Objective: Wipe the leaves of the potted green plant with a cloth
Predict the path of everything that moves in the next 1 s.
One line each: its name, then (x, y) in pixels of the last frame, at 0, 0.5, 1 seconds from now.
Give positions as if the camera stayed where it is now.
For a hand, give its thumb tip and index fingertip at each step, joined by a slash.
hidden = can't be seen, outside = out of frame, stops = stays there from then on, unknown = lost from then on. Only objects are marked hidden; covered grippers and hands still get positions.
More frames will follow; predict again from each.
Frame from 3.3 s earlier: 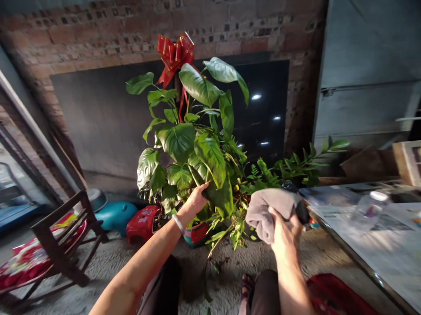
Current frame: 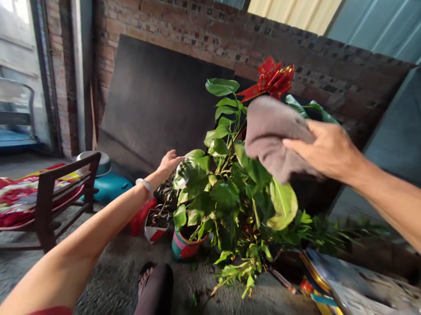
grey-mauve cloth: (276, 138) (235, 184) (222, 239)
left hand: (185, 160)/(180, 154) (196, 177)/(195, 172) (180, 168)/(180, 169)
right hand: (282, 145)/(282, 142) (256, 181)/(238, 177) (240, 224)/(226, 221)

